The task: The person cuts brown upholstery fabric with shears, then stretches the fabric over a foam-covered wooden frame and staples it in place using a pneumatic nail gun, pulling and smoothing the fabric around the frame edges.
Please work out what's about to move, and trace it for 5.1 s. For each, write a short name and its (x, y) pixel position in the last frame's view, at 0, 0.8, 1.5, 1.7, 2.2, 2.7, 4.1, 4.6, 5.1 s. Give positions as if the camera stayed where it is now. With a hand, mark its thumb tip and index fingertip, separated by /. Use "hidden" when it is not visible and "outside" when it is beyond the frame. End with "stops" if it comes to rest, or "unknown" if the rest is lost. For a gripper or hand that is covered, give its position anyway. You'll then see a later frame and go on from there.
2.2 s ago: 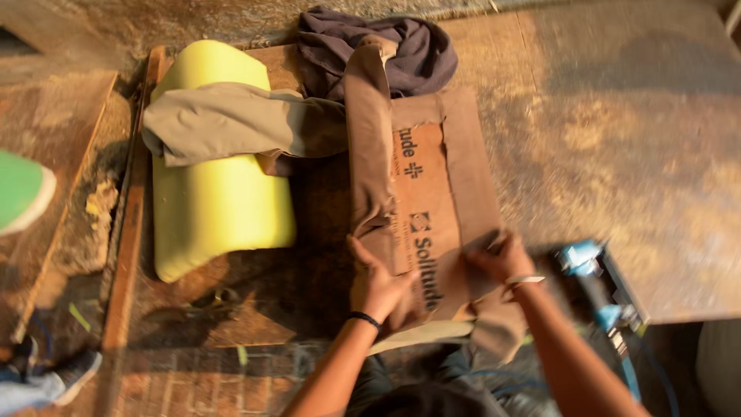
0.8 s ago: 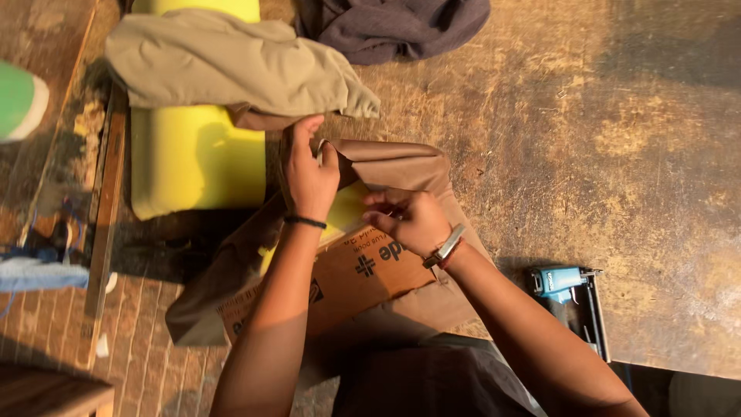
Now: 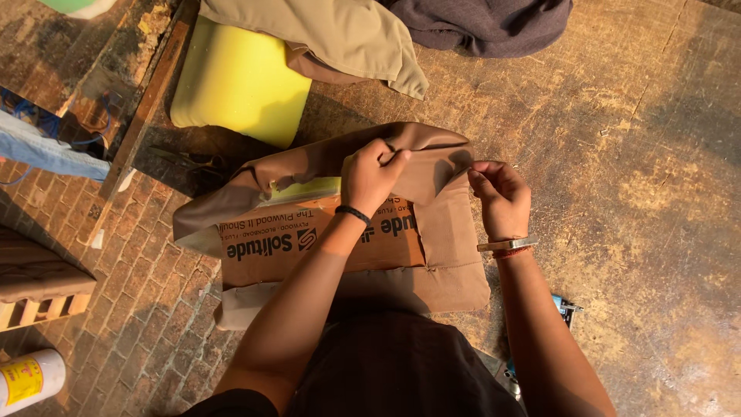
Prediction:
brass-handled shears: (195, 162) (205, 164) (205, 173) (320, 183) (446, 274) (414, 251) (444, 217) (464, 206) (526, 198)
small fabric offcut: hidden hidden hidden hidden hidden hidden hidden (389, 206) (376, 284)
left hand: (408, 151)/(386, 161) (217, 151)/(186, 165) (223, 175)/(214, 164) (329, 208)/(328, 195) (411, 184)/(421, 217) (423, 183)/(408, 198) (414, 202)/(410, 200) (381, 200)/(377, 210) (426, 181)/(435, 142)
right hand: (475, 173)/(476, 167) (269, 206)/(270, 198) (284, 237)/(281, 224) (312, 251)/(318, 222) (405, 307)/(409, 311) (391, 295)/(374, 294) (429, 263)/(429, 277) (442, 243)/(444, 258) (503, 224)/(509, 229)

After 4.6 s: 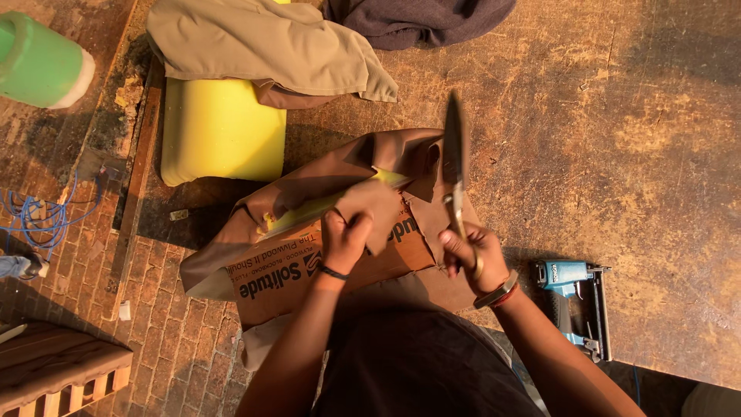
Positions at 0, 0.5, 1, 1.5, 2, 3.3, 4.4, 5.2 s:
foam-padded plywood panel with brown fabric cover: (347, 243) (347, 237) (353, 246) (351, 250) (346, 260) (363, 260) (341, 263) (344, 263)
brass-handled shears: (455, 191) (520, 170) (496, 195) stops
small fabric offcut: (373, 208) (376, 292) stops
left hand: (370, 205)/(369, 216) (411, 176)/(409, 134) (425, 157)/(443, 159) (426, 163)/(439, 169) (429, 163)/(440, 166) (461, 171)/(463, 173) (400, 176)/(414, 180) (408, 177)/(424, 173)
right hand: (442, 234)/(448, 248) (504, 201)/(512, 204) (420, 198)/(442, 199) (424, 203)/(436, 205) (436, 213)/(444, 212) (451, 198)/(447, 203) (408, 211)/(426, 204) (395, 209)/(417, 197)

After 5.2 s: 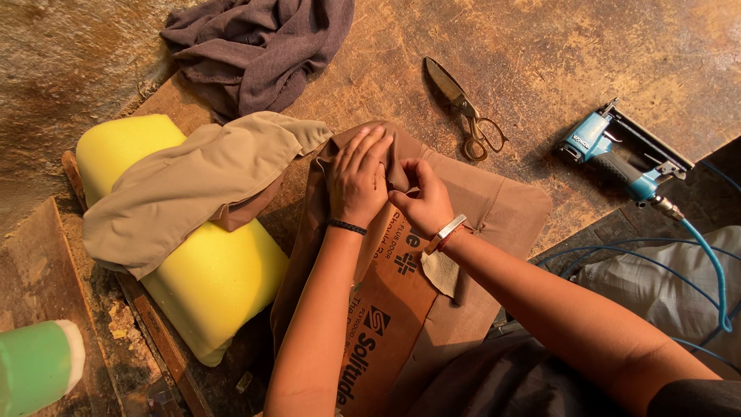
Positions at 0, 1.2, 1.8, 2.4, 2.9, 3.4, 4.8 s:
foam-padded plywood panel with brown fabric cover: (394, 272) (392, 275) (393, 273) (386, 264) (381, 259) stops
blue pneumatic nail gun: (623, 153) (623, 153) (623, 153) (604, 116) (431, 162) (431, 166) (546, 110)
left hand: (378, 158)/(388, 144) (369, 184)/(378, 170) (381, 176)/(364, 170) (378, 172)/(359, 153) (374, 174)/(358, 151) (373, 175)/(358, 150) (328, 138)/(331, 134)
right hand: (393, 194)/(400, 169) (400, 174)/(400, 178) (467, 161)/(466, 161) (578, 143)/(601, 112) (452, 175)/(411, 147) (456, 177)/(419, 153) (376, 181)/(363, 149)

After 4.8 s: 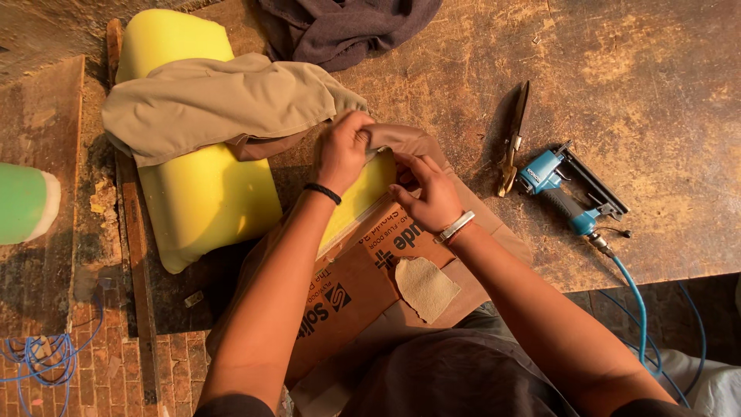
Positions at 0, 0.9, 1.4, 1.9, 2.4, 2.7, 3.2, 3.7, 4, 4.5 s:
foam-padded plywood panel with brown fabric cover: (365, 261) (371, 266) (369, 267) (364, 272) (362, 263) (364, 263) (363, 262) (363, 265) (363, 267) (370, 221)
blue pneumatic nail gun: (567, 190) (567, 190) (567, 190) (567, 190) (567, 190) (567, 187) (470, 235) (464, 233) (468, 233) (589, 179)
left hand: (368, 131)/(372, 129) (409, 142)/(419, 144) (425, 199)/(425, 147) (418, 189)/(422, 152) (425, 197)/(434, 144) (427, 192)/(437, 141) (420, 193)/(438, 142) (407, 198)/(439, 142) (402, 203)/(436, 141) (402, 133)/(387, 73)
right hand: (394, 190)/(396, 156) (415, 197)/(407, 210) (417, 215)/(410, 224) (418, 212)/(412, 221) (491, 200)/(493, 194) (544, 207)/(574, 173) (468, 258)/(462, 211) (457, 252)/(451, 209) (459, 259)/(459, 214) (559, 205)/(578, 162)

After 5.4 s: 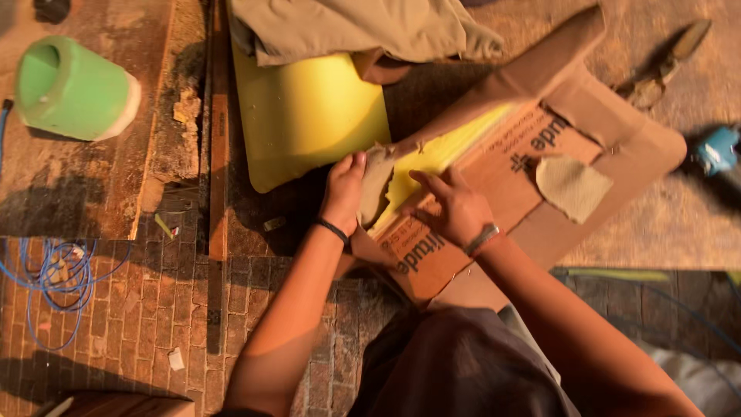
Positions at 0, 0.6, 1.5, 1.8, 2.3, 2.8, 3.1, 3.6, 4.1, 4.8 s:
foam-padded plywood panel with brown fabric cover: (504, 180) (504, 206) (513, 189) (511, 193) (503, 209) (502, 212) (502, 218) (498, 218) (497, 207) (502, 203)
blue pneumatic nail gun: (718, 153) (718, 153) (718, 153) (718, 153) (718, 153) (718, 153) (718, 153) (718, 153) (718, 153) (724, 187)
left hand: (363, 152)/(369, 156) (433, 245)/(429, 248) (472, 160)/(463, 114) (476, 135)/(477, 128) (482, 158)/(488, 158) (484, 86)/(502, 75) (522, 98)/(528, 73) (548, 63)/(556, 38) (516, 123)/(527, 55) (501, 121)/(518, 48)
right hand: (408, 210)/(414, 173) (461, 214)/(466, 201) (513, 102)/(520, 115) (527, 111)/(528, 121) (566, 99)/(550, 97) (569, 108)/(546, 110) (559, 122)/(535, 123) (548, 127)/(525, 126) (526, 107)/(510, 117) (672, 203)/(719, 195)

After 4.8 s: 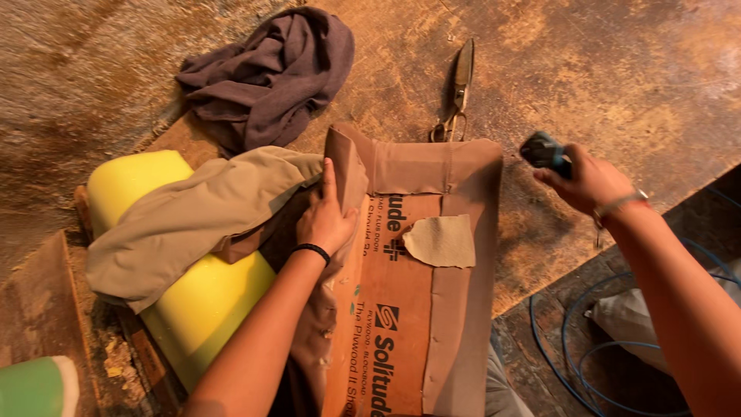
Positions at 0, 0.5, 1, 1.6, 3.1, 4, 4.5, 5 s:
foam-padded plywood panel with brown fabric cover: (399, 278) (398, 279) (399, 279) (401, 290) (408, 292) (418, 280) (412, 290) (411, 291)
blue pneumatic nail gun: (553, 160) (396, 206) (395, 231) (426, 202) (433, 205) stops
left hand: (354, 212)/(322, 158) (352, 213)/(322, 158) (351, 225)/(324, 157) (375, 224)/(336, 163) (371, 333)/(365, 332) (350, 199)/(346, 165) (356, 196)/(349, 158) (366, 261)/(328, 217)
right hand: (535, 187)/(567, 156) (391, 198)/(395, 220) (388, 226)/(393, 239) (413, 222)/(409, 197) (395, 206)/(394, 219) (395, 231)/(384, 233) (392, 233)/(381, 240) (375, 228)/(367, 231)

